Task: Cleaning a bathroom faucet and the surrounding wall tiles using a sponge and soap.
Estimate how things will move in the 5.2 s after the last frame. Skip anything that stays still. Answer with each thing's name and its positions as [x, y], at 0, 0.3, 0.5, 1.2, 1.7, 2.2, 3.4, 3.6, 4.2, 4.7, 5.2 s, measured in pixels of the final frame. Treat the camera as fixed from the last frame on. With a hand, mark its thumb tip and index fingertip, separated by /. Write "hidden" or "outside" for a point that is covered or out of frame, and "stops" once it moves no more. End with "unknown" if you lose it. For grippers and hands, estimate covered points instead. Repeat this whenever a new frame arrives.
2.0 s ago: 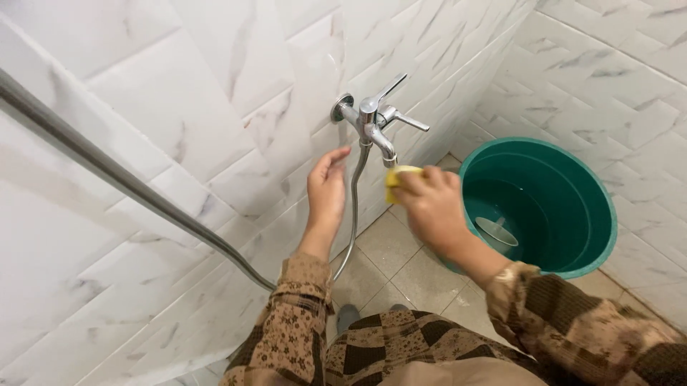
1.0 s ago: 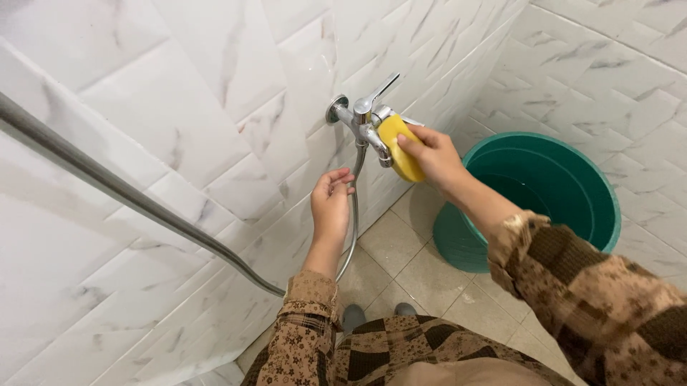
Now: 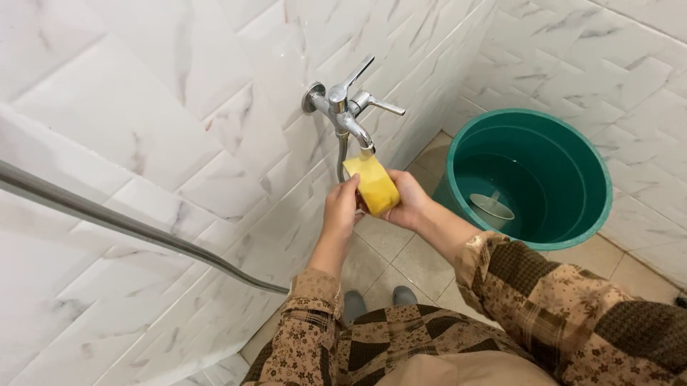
yellow sponge: [371, 183] [365, 188] [358, 188] [342, 165] [352, 152] [356, 148] [413, 157] [393, 150] [363, 118] stops
left hand: [355, 179]/[362, 187] [364, 182]/[359, 178] [355, 180]/[350, 174] [349, 170]/[319, 149] [351, 149]/[347, 144] [354, 144]/[351, 140] [337, 124]/[326, 104] [342, 126]/[331, 100] [327, 151]/[331, 98] stops
right hand: [379, 172]/[359, 175] [379, 174]/[365, 178] [392, 169]/[379, 169] [403, 163]/[388, 164] [406, 164]/[392, 164] [406, 165]/[394, 165] [425, 144]/[408, 141] [393, 139]/[398, 131] [363, 127]/[369, 101] [357, 132]/[362, 105] [358, 133]/[361, 103]

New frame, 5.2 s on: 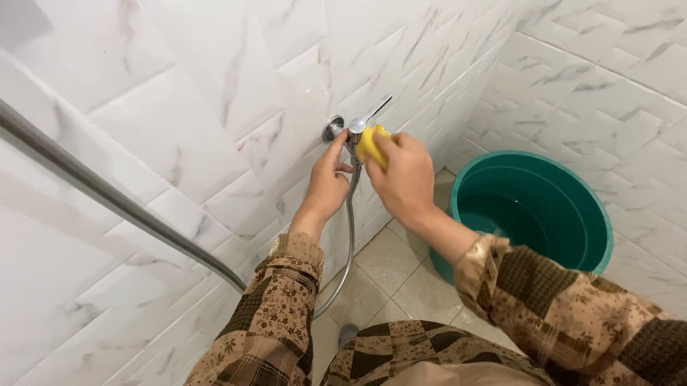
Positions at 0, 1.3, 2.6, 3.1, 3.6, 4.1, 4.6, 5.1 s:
yellow sponge: [371, 146] [384, 184] [394, 195] [436, 181] [408, 171] [410, 180] [404, 204] [378, 184]
left hand: [339, 179]/[347, 129] [365, 185]/[359, 177] [376, 197]/[380, 194] [352, 200]/[356, 201] [353, 197]/[355, 197] [354, 196]/[358, 197] [376, 197]/[373, 199] [378, 191]/[363, 183]
right hand: [371, 160]/[375, 134] [399, 212]/[391, 183] [407, 216]/[390, 202] [451, 184]/[447, 172] [420, 168]/[409, 162] [423, 172]/[410, 173] [409, 203]/[400, 191] [396, 178]/[391, 170]

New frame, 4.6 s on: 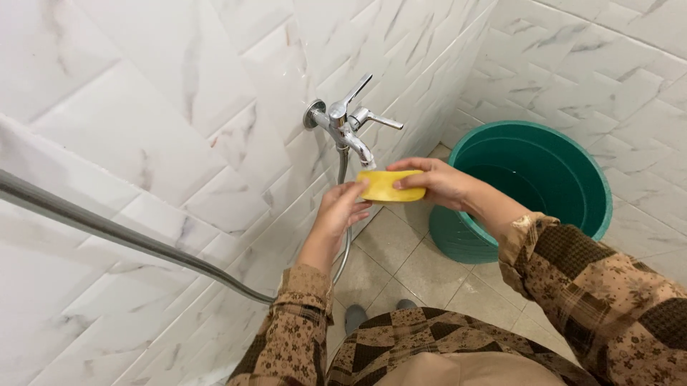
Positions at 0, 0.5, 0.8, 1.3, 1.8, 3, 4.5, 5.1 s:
yellow sponge: [391, 186] [363, 166] [362, 169] [363, 161] [364, 157] [352, 164] [365, 165] [366, 176]
left hand: [362, 180]/[359, 182] [363, 174]/[347, 166] [357, 186]/[342, 166] [361, 184]/[343, 165] [357, 169]/[346, 158] [342, 177]/[334, 165] [353, 173]/[346, 166] [349, 180]/[345, 175]
right hand: [396, 184]/[387, 172] [382, 159]/[376, 149] [380, 148]/[375, 143] [385, 150]/[390, 151] [386, 140]/[386, 137] [378, 143]/[375, 145] [389, 142]/[382, 141] [395, 156]/[388, 158]

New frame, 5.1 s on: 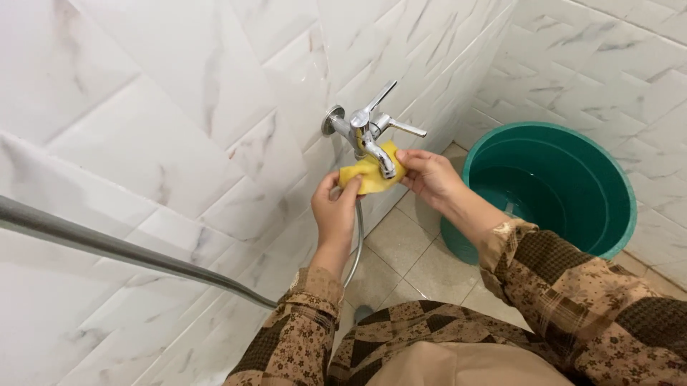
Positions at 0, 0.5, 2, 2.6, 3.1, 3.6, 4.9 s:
yellow sponge: [371, 172] [368, 170] [413, 204] [407, 172] [404, 170] [404, 162] [409, 160]
left hand: [355, 176]/[351, 171] [350, 170]/[351, 172] [373, 164]/[369, 157] [379, 148]/[378, 153] [382, 148]/[376, 153] [377, 146]/[374, 151] [360, 144]/[343, 148]
right hand: [401, 151]/[394, 154] [395, 153]/[389, 155] [421, 188]/[404, 188] [416, 159]/[398, 161] [412, 156]/[396, 157] [402, 154]/[405, 140] [406, 162]/[413, 136]

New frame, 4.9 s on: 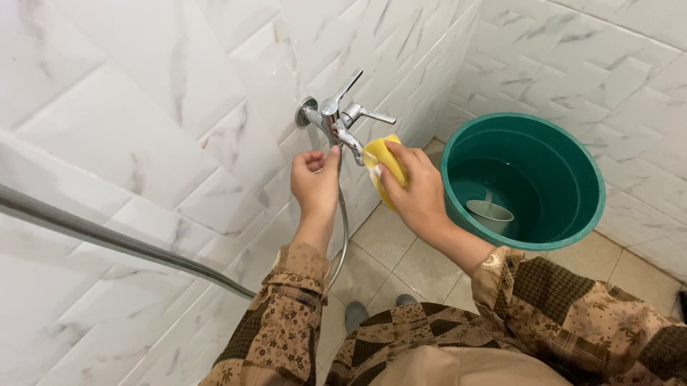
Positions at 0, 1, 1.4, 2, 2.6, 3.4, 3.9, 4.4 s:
yellow sponge: [384, 166] [353, 144] [365, 175] [376, 176] [343, 136] [351, 147] [346, 148] [320, 137]
left hand: [338, 152]/[322, 157] [313, 165]/[307, 160] [310, 164]/[307, 160] [323, 157]/[294, 138] [315, 153]/[290, 134] [305, 151]/[281, 133] [304, 154]/[280, 134] [306, 157]/[286, 137]
right hand: [382, 168]/[387, 142] [363, 159]/[351, 140] [373, 185]/[359, 164] [372, 172]/[370, 155] [353, 151]/[344, 130] [359, 159]/[349, 140] [352, 161]/[342, 137] [327, 153]/[317, 127]

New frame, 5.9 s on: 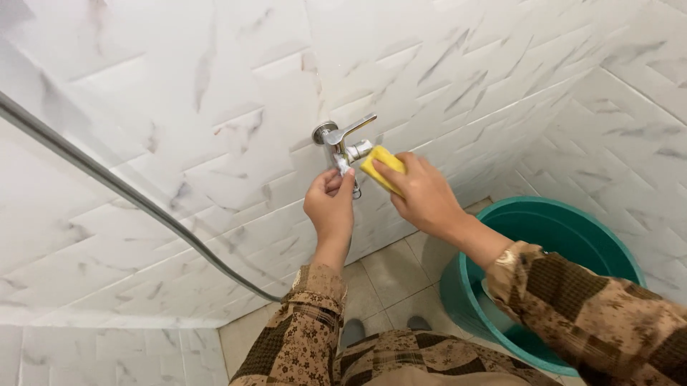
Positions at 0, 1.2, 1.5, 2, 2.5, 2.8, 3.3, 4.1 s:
yellow sponge: [383, 169] [360, 173] [379, 163] [369, 185] [358, 174] [349, 165] [361, 167] [369, 174]
left hand: [350, 172]/[339, 171] [348, 204]/[349, 206] [327, 200]/[324, 204] [335, 208]/[330, 208] [322, 212]/[316, 205] [322, 218]/[315, 205] [318, 222]/[313, 208] [317, 228]/[312, 210]
right hand: [394, 192]/[376, 158] [382, 189]/[357, 175] [387, 161]/[380, 149] [376, 175]/[361, 185] [371, 169]/[354, 171] [359, 163]/[344, 165] [367, 163]/[351, 165] [375, 173]/[356, 168]

